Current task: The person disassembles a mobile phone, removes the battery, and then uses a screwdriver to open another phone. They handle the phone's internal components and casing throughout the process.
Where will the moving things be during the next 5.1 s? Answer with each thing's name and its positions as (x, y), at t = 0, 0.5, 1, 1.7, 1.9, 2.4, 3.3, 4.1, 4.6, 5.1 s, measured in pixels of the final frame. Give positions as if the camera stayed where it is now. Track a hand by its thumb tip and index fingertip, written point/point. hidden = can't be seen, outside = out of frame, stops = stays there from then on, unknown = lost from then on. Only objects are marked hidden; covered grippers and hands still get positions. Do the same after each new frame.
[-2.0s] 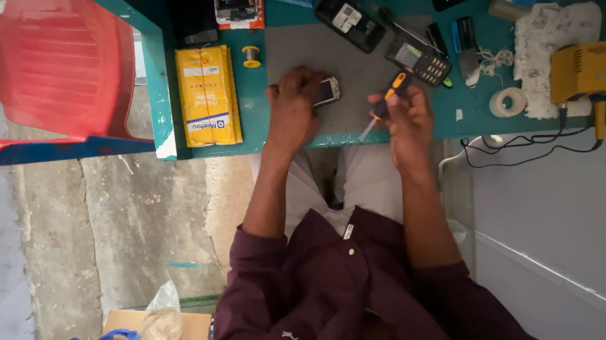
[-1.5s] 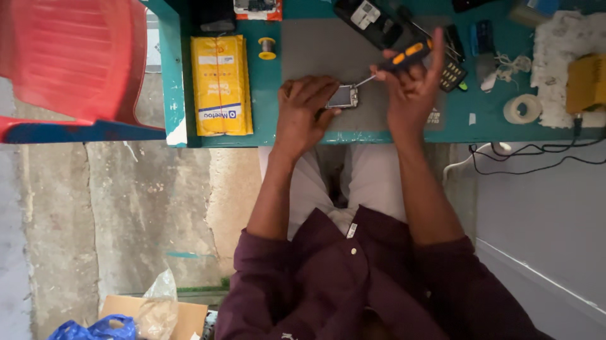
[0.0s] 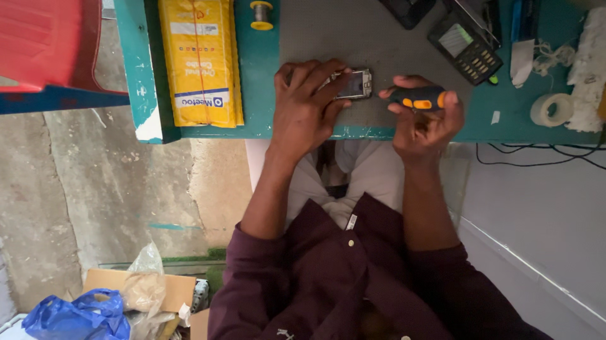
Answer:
black and orange screwdriver: (411, 98) (402, 87) (378, 97) (397, 89) (395, 86) (399, 86) (404, 81) (405, 86) (421, 78) (454, 78)
right hand: (395, 101)/(448, 90) (386, 94)/(415, 72) (379, 107)/(381, 95) (375, 96)/(416, 71) (384, 101)/(412, 73) (383, 102)/(418, 70) (387, 101)/(422, 62) (385, 104)/(423, 72) (395, 92)/(460, 61) (431, 88)/(512, 70)

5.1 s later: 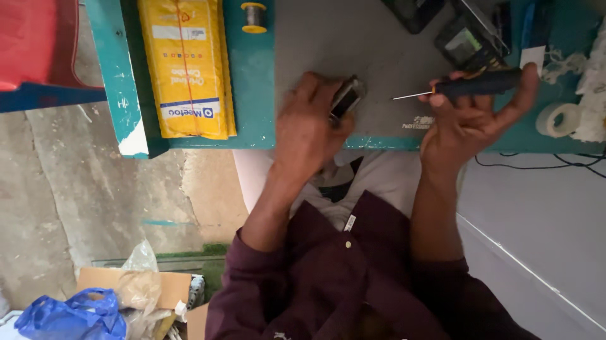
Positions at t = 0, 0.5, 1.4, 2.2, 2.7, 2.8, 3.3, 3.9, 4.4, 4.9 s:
silver keypad phone body: (344, 101) (399, 233) (403, 255) (405, 245) (406, 244) (405, 242) (390, 200) (380, 153) (366, 135) (357, 128)
black and orange screwdriver: (461, 87) (452, 82) (454, 81) (454, 81) (452, 80) (453, 80) (452, 80) (454, 80) (472, 131) (404, 184)
white keypad membrane: hidden hidden (403, 297) hidden hidden hidden (391, 232) (390, 183) (382, 162) (370, 156)
left hand: (349, 114)/(345, 84) (433, 253)/(421, 214) (439, 270)/(413, 243) (437, 262)/(404, 238) (439, 264)/(404, 237) (438, 261)/(405, 235) (397, 202)/(401, 169) (354, 149)/(373, 141) (345, 136)/(357, 111) (341, 134)/(344, 110)
right hand: (435, 97)/(524, 80) (425, 93)/(507, 66) (420, 92)/(504, 63) (419, 92)/(508, 63) (419, 93)/(506, 66) (419, 93)/(506, 66) (420, 92)/(504, 65) (419, 92)/(504, 67) (457, 121)/(503, 106) (355, 178)/(381, 152)

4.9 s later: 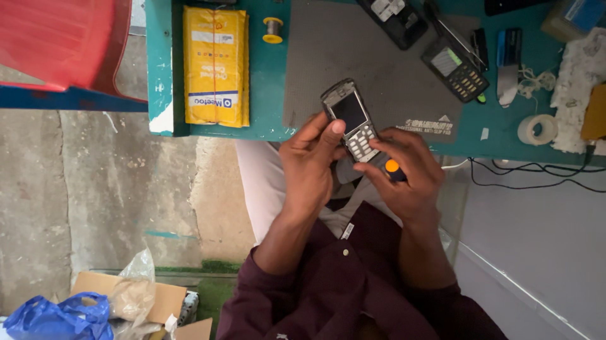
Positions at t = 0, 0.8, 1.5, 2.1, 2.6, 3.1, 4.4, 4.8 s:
silver keypad phone body: (352, 120) (353, 118) (354, 120) (353, 114) (356, 120) (363, 115) (370, 120) (369, 120)
black and orange screwdriver: (394, 169) (392, 175) (387, 175) (388, 164) (393, 171) (400, 153) (408, 159) (402, 162)
left hand: (338, 124)/(341, 106) (337, 113)/(337, 98) (342, 116)/(339, 101) (344, 117)/(336, 100) (349, 122)/(342, 100) (379, 140)/(346, 96) (365, 124)/(352, 98) (365, 123)/(351, 97)
right hand: (350, 166)/(373, 140) (357, 162)/(372, 143) (363, 152)/(372, 150) (357, 153)/(371, 137) (369, 149)/(379, 140) (382, 153)/(385, 140) (389, 154)/(384, 144) (377, 152)/(381, 137)

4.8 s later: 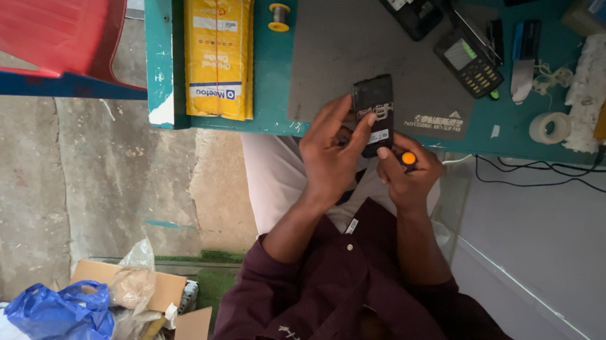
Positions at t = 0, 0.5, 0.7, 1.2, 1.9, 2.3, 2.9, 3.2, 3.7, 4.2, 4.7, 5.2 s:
silver keypad phone body: (375, 115) (377, 116) (378, 117) (380, 118) (391, 136) (372, 119) (360, 102) (363, 101) (363, 100) (357, 101) (354, 96) (348, 86)
black and orange screwdriver: (407, 160) (403, 161) (402, 162) (400, 160) (405, 154) (408, 157) (402, 144) (385, 126) (382, 123) (454, 96) (437, 67) (403, 126)
white keypad membrane: hidden hidden hidden hidden hidden hidden (354, 128) (354, 129) (353, 127) (348, 126) (348, 122) (355, 112)
left hand: (371, 119)/(357, 92) (373, 121)/(356, 99) (374, 122)/(357, 99) (376, 123)/(361, 101) (377, 136)/(377, 119) (383, 141)/(359, 91) (336, 93)/(368, 78) (341, 92)/(363, 80) (343, 92)/(363, 80) (336, 84)/(366, 76) (331, 78)/(363, 69) (325, 77)/(350, 59)
right hand: (381, 149)/(385, 133) (378, 148)/(384, 133) (378, 147)/(385, 132) (377, 144)/(385, 128) (382, 139)/(394, 121) (384, 136)/(398, 124) (372, 125)/(387, 111) (360, 111)/(374, 93) (357, 108)/(371, 96) (462, 74)/(467, 52) (435, 72)/(455, 52) (399, 140)/(410, 126)

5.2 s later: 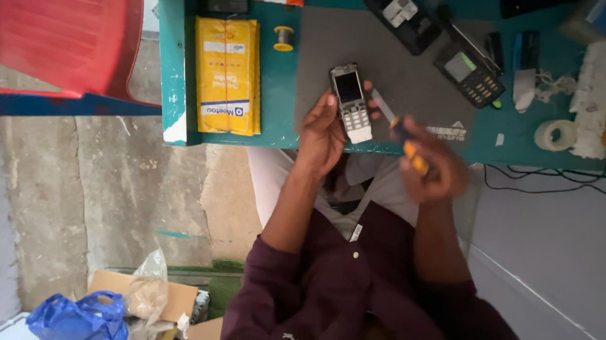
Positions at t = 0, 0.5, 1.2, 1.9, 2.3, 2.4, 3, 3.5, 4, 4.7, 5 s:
black and orange screwdriver: (403, 139) (386, 171) (381, 163) (373, 159) (372, 160) (372, 159) (418, 177) (405, 73) (396, 65) (401, 73) (405, 73)
white keypad membrane: (357, 126) (354, 123) (355, 119) (353, 118) (352, 119) (352, 119) (349, 122) (354, 128) (349, 127) (339, 129) (338, 131)
left hand: (328, 94)/(351, 75) (325, 94)/(352, 82) (328, 95)/(352, 81) (326, 95)/(345, 80) (325, 96)/(346, 80) (326, 96)/(346, 81) (326, 100)/(342, 79) (335, 104)/(357, 85) (329, 99)/(351, 82) (327, 97)/(352, 88) (327, 98)/(353, 95)
right hand: (400, 152)/(410, 139) (385, 183)/(395, 177) (372, 174)/(384, 166) (366, 172)/(377, 168) (365, 173)/(377, 171) (365, 173)/(377, 171) (429, 186)/(444, 165) (399, 96)/(407, 86) (393, 92)/(394, 77) (399, 89)/(405, 67) (400, 89)/(409, 67)

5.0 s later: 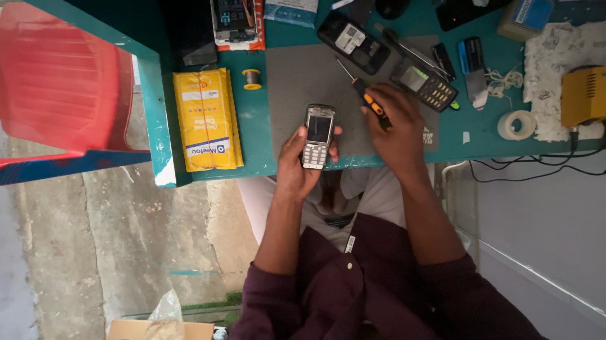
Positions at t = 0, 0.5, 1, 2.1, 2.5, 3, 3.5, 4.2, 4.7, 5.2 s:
silver keypad phone body: (318, 137) (318, 135) (320, 134) (322, 127) (322, 125) (322, 125) (322, 124) (317, 126) stops
black phone front casing with keys: (423, 85) (423, 85) (424, 85) (412, 103) stops
white keypad membrane: (314, 156) (314, 155) (317, 153) (329, 146) (330, 143) (331, 143) (335, 152) (369, 142) (367, 128) (362, 137)
left hand: (299, 127)/(323, 121) (301, 126)/(325, 118) (302, 127)/(325, 114) (309, 129)/(321, 104) (312, 131)/(320, 105) (315, 133)/(321, 106) (312, 132)/(321, 107) (304, 129)/(316, 104) stops
right hand: (366, 110)/(369, 90) (377, 104)/(379, 90) (424, 103)/(442, 83) (392, 133)/(395, 127) (326, 164)/(333, 154) (330, 161)/(333, 156) (340, 169)/(345, 161) (380, 152)/(386, 148) (385, 129)/(384, 127) (378, 134)/(375, 126)

